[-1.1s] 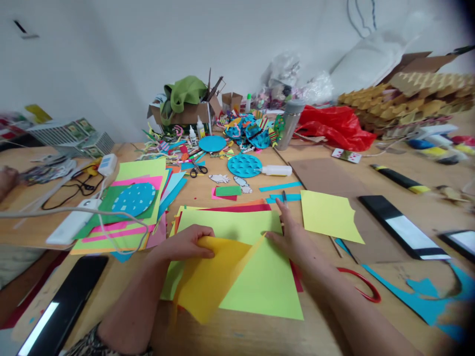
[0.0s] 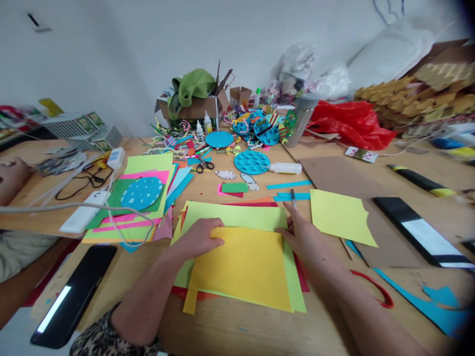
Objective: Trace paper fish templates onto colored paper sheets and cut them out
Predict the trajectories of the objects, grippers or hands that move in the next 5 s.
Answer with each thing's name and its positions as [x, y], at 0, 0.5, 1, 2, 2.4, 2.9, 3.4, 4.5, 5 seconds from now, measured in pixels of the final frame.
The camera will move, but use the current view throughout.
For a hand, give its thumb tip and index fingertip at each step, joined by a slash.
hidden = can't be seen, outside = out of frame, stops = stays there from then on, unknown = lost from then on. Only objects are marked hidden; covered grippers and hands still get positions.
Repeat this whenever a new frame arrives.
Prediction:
golden yellow paper sheet: [241, 266] [240, 258] [240, 256] [240, 256] [239, 256] [239, 255] [232, 270] [237, 256] [246, 242]
stack of green, red and orange sheets: [237, 221] [237, 221] [237, 221] [237, 221] [238, 216] [240, 216] [236, 234] [240, 285] [240, 285]
left hand: [222, 241]/[223, 234] [214, 232]/[216, 230] [213, 232]/[215, 229] [211, 231]/[216, 233] [212, 231]/[217, 234] [212, 230]/[216, 234] [212, 229]/[220, 227] [214, 225]/[217, 226] [217, 224]/[222, 222]
right hand: [280, 227]/[282, 203] [280, 228]/[277, 205] [281, 227]/[282, 203] [263, 219]/[262, 196] [262, 221]/[264, 210] [263, 218]/[266, 207] [263, 258]/[257, 260] [281, 219]/[279, 204] [286, 213]/[280, 207]

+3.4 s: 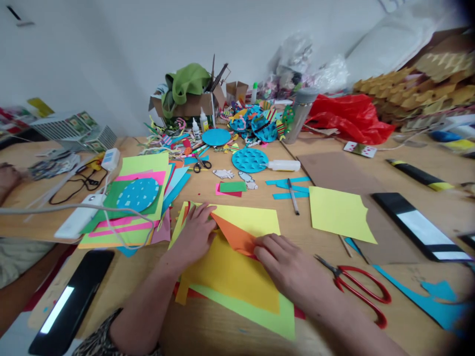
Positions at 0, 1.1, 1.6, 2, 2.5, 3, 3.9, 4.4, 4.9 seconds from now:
golden yellow paper sheet: [232, 272] [236, 257] [245, 242] [250, 246] [252, 246] [251, 240] [243, 243] stops
stack of green, red and orange sheets: [235, 237] [194, 255] stops
left hand: [210, 230]/[218, 227] [213, 226]/[215, 227] [215, 225]/[220, 223] [219, 226]/[224, 222] [210, 223]/[212, 204] [245, 262]/[251, 234] [254, 270]/[255, 247] [255, 269]/[255, 261] outside/[297, 285]
right hand: [263, 259]/[256, 261] [280, 218]/[277, 203] [285, 212]/[279, 206] [277, 218]/[282, 205] [275, 226]/[285, 235] [277, 223]/[283, 232] [272, 231]/[280, 234] [277, 235]/[281, 237] [282, 237]/[289, 245]

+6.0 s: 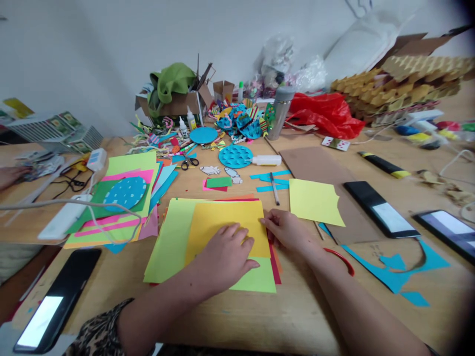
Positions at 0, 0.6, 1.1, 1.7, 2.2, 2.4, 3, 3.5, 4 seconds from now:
white paper fish template: [232, 173] [232, 173] [232, 173] [232, 173] [227, 171] [228, 163] [243, 212] stops
left hand: [259, 267]/[252, 243] [252, 255]/[246, 248] [252, 255]/[247, 246] [252, 255]/[246, 246] [252, 254]/[247, 247] [254, 255]/[246, 246] [258, 246]/[249, 240] [254, 238]/[250, 222] [253, 235]/[249, 220]
right hand: [261, 219]/[268, 228] [259, 224]/[258, 220] [261, 218]/[258, 215] [238, 172]/[241, 175] [227, 173]/[231, 167] [232, 163]/[232, 162] [249, 210]/[247, 210] [254, 214]/[253, 213] [256, 210]/[252, 208]

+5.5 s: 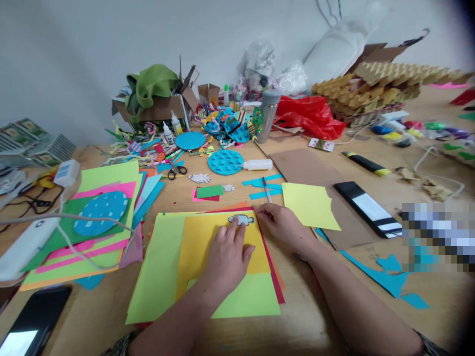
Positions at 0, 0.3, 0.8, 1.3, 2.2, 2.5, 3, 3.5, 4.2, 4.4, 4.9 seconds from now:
pen: [266, 191] [266, 191] [266, 191] [266, 191] [266, 191] [266, 191] [266, 191] [266, 191] [269, 190] [268, 189] [281, 190]
right hand: [263, 212]/[258, 217] [282, 236]/[266, 241] [292, 243]/[269, 236] unknown

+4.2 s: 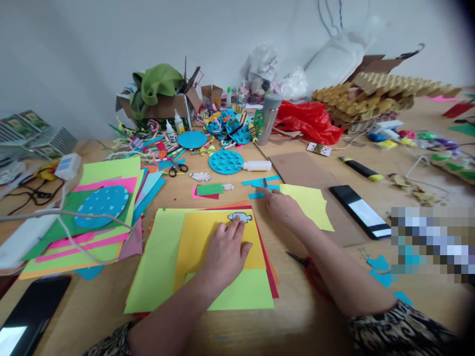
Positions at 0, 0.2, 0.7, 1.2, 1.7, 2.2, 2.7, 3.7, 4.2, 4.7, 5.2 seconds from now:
pen: [266, 189] [266, 188] [278, 187] [258, 193] [256, 196] [245, 198] stops
right hand: [268, 198]/[259, 187] [270, 200]/[259, 189] [271, 188]/[272, 183] [261, 183]/[262, 193] [251, 193]/[250, 196] [236, 197]/[238, 206] [235, 199]/[237, 206] [237, 202]/[240, 206] [237, 202]/[239, 207] [237, 200]/[238, 206] [233, 203]/[235, 208]

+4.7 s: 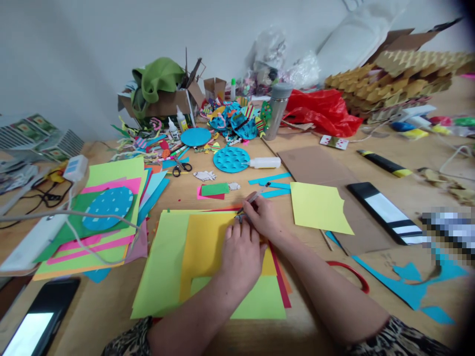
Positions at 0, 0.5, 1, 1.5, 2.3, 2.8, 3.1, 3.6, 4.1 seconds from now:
pen: [254, 199] [251, 199] [255, 196] [253, 197] [261, 193] [264, 192] [266, 194] stops
right hand: [244, 201]/[245, 208] [240, 204]/[242, 209] [245, 201]/[247, 207] [246, 201]/[248, 206] [250, 199]/[252, 203] [254, 199]/[255, 204] [254, 200]/[255, 206] stops

